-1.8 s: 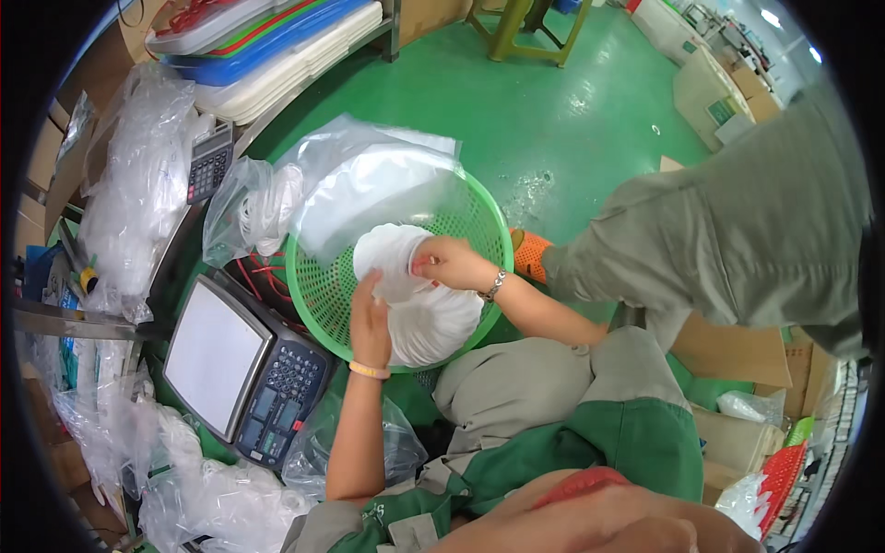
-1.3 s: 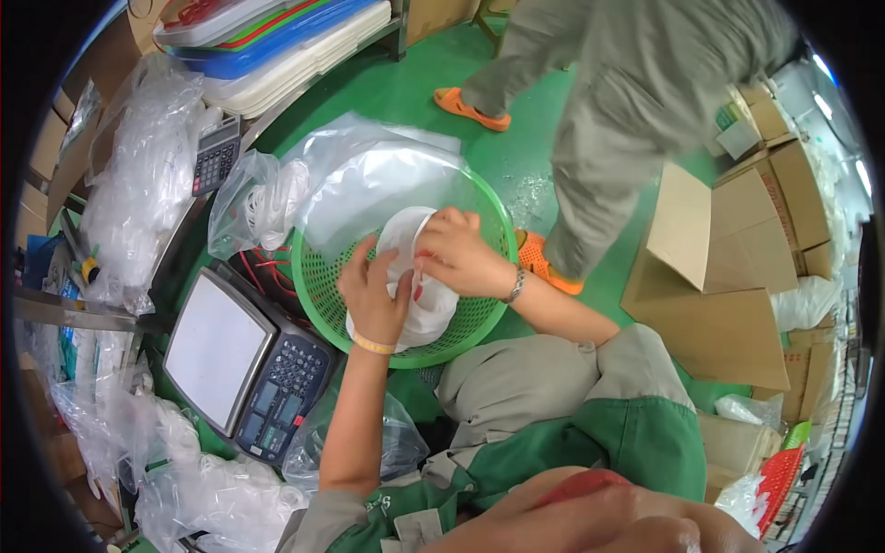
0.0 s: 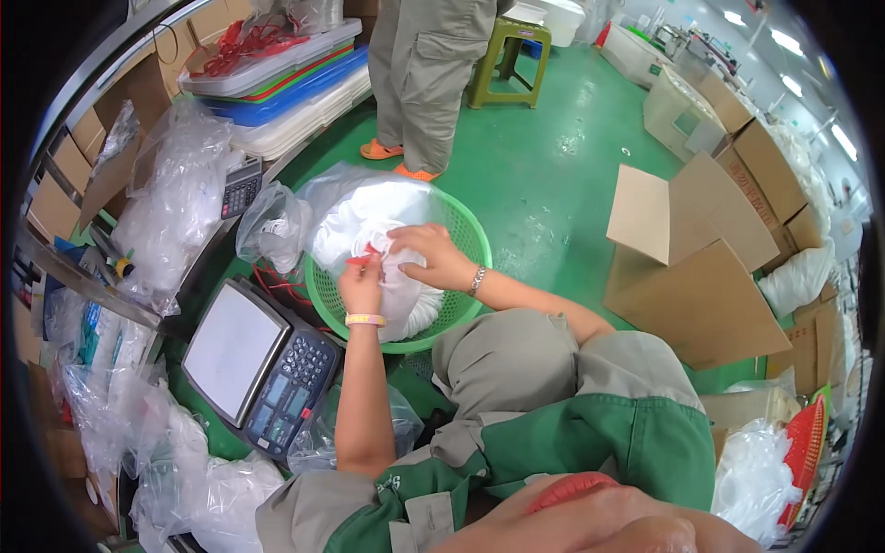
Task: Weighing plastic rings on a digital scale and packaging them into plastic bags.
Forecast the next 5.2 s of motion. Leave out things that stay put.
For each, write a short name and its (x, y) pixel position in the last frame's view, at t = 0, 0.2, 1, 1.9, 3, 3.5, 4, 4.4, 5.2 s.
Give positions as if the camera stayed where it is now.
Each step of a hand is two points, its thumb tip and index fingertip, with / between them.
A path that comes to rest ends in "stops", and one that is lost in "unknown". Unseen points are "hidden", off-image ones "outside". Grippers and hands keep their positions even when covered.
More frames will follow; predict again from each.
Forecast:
bundle of white plastic rings: (394, 281) (391, 279) (389, 282) (395, 285) (406, 281) (408, 279) (430, 285) (418, 288) (397, 230)
long red tie string: (368, 259) (373, 260) (384, 257) (405, 254) (414, 259) (409, 263) (403, 257) (388, 258) (329, 243)
left hand: (378, 254)/(381, 261) (386, 253)/(389, 259) (382, 251)/(383, 255) (395, 256)/(396, 252) (410, 271)/(407, 263) (415, 269)/(410, 266) (400, 259)/(391, 259) (398, 261)/(384, 267) (322, 242)/(330, 240)
right hand: (407, 272)/(395, 248) (399, 288)/(384, 246) (400, 281)/(399, 253) (403, 271)/(400, 258) (414, 262)/(414, 262) (408, 291)/(391, 251) (719, 170)/(721, 160) (854, 269)/(851, 263) (468, 295)/(463, 292)

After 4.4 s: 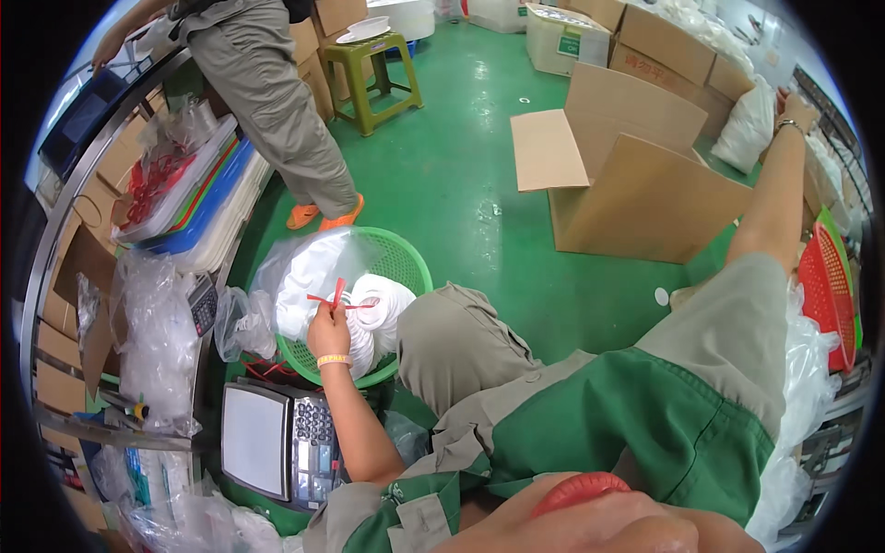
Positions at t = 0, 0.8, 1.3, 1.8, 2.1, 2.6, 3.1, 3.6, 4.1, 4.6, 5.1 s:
bundle of white plastic rings: (366, 318) (331, 279) (365, 307) (358, 315) (356, 312) (344, 312) stops
long red tie string: (336, 304) (287, 314) (359, 327) (382, 328) (377, 313) (341, 328) (321, 340) (339, 355) stops
black-handled scissors: hidden hidden hidden hidden hidden hidden (387, 314) (381, 349) (390, 355) (373, 356) (374, 357)
left hand: (345, 303)/(338, 313) (282, 315)/(288, 311) (364, 323)/(372, 327) (385, 335)/(386, 339) (377, 322)/(378, 329) (349, 333)/(342, 343) (333, 339)/(332, 347) (335, 365)/(338, 371) (333, 372)/(339, 377) stops
right hand: (789, 86)/(784, 82) (422, 303)/(419, 302) (446, 302)/(450, 295) (404, 317)/(403, 316) (399, 397)/(396, 394) (398, 405)/(382, 398) (406, 326)/(389, 328) (387, 335)/(393, 359) (397, 345)/(404, 366) (374, 347)/(380, 368) (374, 346)/(379, 367)

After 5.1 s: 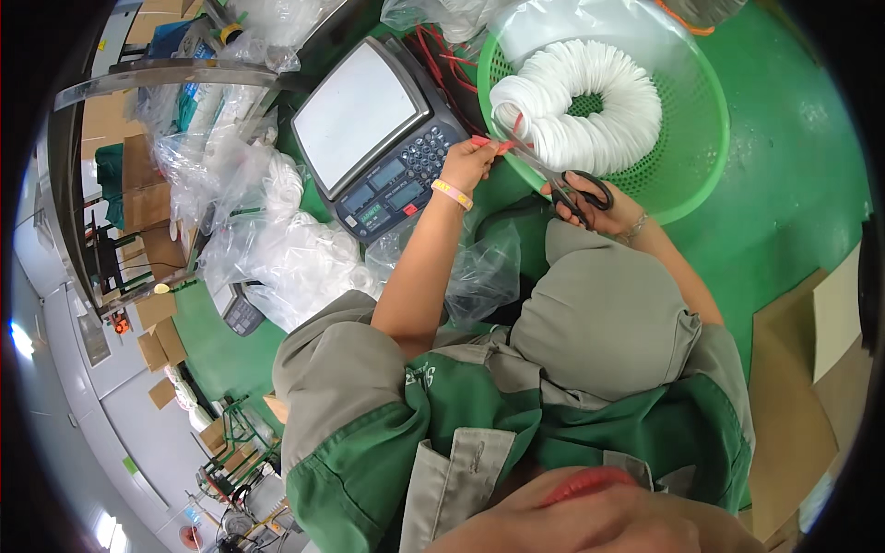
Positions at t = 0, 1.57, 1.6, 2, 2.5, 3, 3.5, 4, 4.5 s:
bundle of white plastic rings: (579, 106) (579, 106) (579, 106) (579, 104) (585, 99) (602, 102) (592, 107) stops
long red tie string: (516, 129) (517, 138) (517, 139) (534, 133) (547, 111) (580, 113) hidden hidden hidden
small red string knot: hidden hidden hidden hidden hidden hidden (462, 65) (409, 60) (289, 192)
black-handled scissors: (556, 180) (558, 173) (558, 174) (569, 167) (575, 138) (599, 128) (638, 133) (584, 167) (536, 186)
left hand: (496, 143)/(503, 152) (504, 138)/(503, 136) (504, 138)/(504, 136) (530, 133)/(535, 140) (542, 105)/(552, 115) (575, 105)/(586, 105) (453, 68)/(453, 65) (371, 67)/(381, 70) (258, 213)/(271, 208)
right hand: (570, 173)/(548, 192) (569, 163)/(549, 183) (570, 163)/(551, 184) (593, 165)/(565, 183) (599, 140)/(565, 154) (626, 133)/(588, 142) (654, 146)/(622, 137) (593, 187)/(578, 176) (538, 225)/(534, 219)

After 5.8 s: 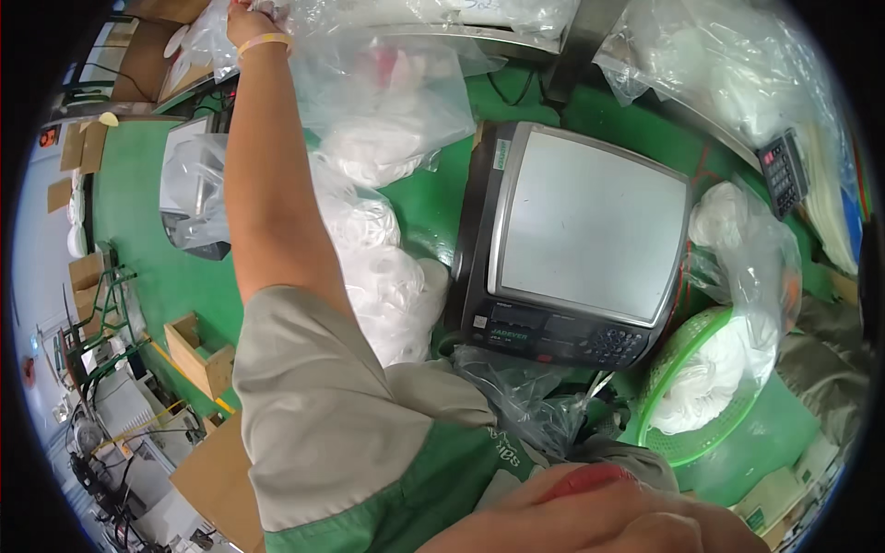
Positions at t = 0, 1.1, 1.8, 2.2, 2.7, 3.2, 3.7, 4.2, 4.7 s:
long red tie string: hidden (640, 383) (702, 382) (730, 436) (769, 446) (764, 475) (770, 501) (776, 537) (701, 269)
large clear plastic bag: (366, 104) (367, 76) (329, 117) stops
left hand: (232, 0)/outside (279, 37)/(270, 21) outside outside/(569, 550) outside outside outside outside (344, 523)/(324, 499)
right hand: (623, 414)/(617, 411) (738, 401)/(733, 400) (707, 385)/(698, 378) (742, 433)/(743, 422) (764, 466)/(766, 454) (770, 469)/(768, 461) (792, 484)/(795, 474) unknown

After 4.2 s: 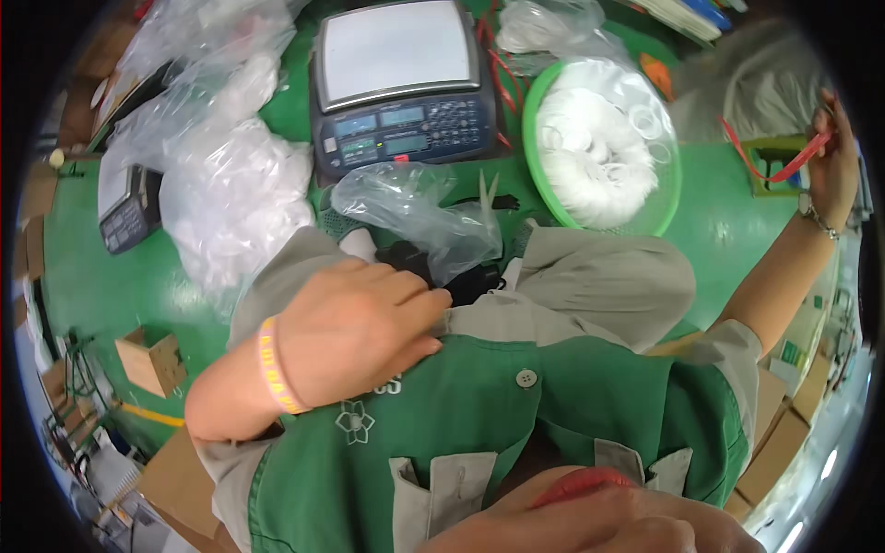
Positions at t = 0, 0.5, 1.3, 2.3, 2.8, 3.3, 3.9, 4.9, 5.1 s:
long red tie string: (795, 163) (546, 76) hidden hidden (499, 134) stops
clear bag of white rings: hidden (208, 258) (212, 272) (161, 281) (191, 253) (260, 252) (267, 245) (276, 247) (281, 226)
left hand: (416, 352)/(439, 308) (213, 331)/(197, 309) (234, 271)/(237, 267) (92, 322)/(98, 274) (153, 236)/(160, 168) (308, 237)/(315, 231) (283, 191)/(276, 189) (283, 197)/(263, 200) (267, 211)/(246, 227)

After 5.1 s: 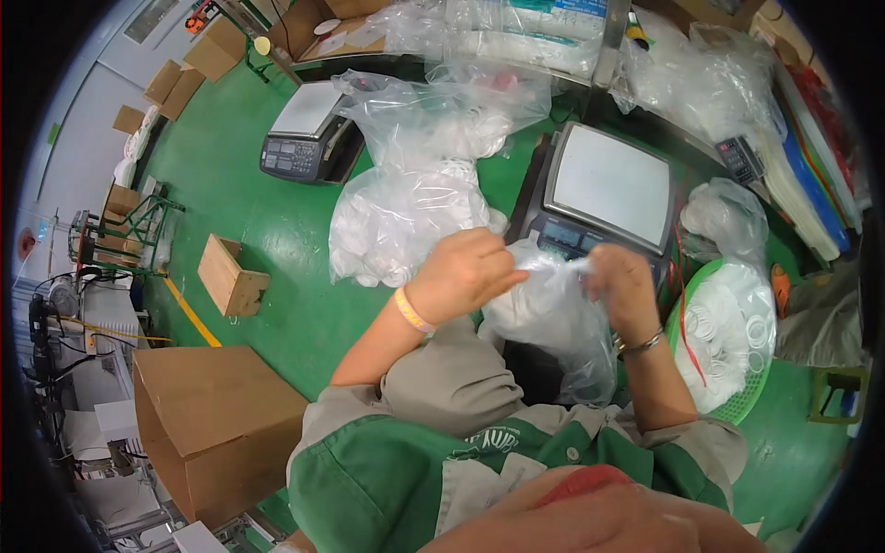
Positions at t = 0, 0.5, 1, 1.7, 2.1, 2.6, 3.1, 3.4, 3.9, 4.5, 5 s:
clear bag of white rings: (534, 297) (539, 283) (502, 285) (384, 406) (384, 406) (384, 406) (384, 406) hidden hidden hidden hidden
clear bag of white rings: (371, 225) (371, 225) (371, 225) (371, 225) (357, 230) (547, 331) (562, 291) (579, 337) (571, 337) (538, 296) (558, 296)
left hand: (514, 274)/(491, 274) (511, 251)/(524, 229) (521, 263)/(527, 235) (381, 323)/(361, 276) (332, 234)/(315, 220) (459, 425)/(499, 409) (437, 337)/(422, 317) (552, 242)/(617, 240) (622, 328)/(629, 315) (590, 275)/(582, 270) (558, 289)/(583, 280)
right hand: (603, 250)/(598, 272) (581, 314)/(570, 235) (493, 318)/(487, 302) (521, 315)/(518, 304) (525, 310)/(521, 298) (565, 293)/(546, 264) (700, 251)/(697, 253) (656, 245)/(653, 252) (631, 282)/(622, 284) (576, 329)/(578, 321) (580, 293)/(593, 239)

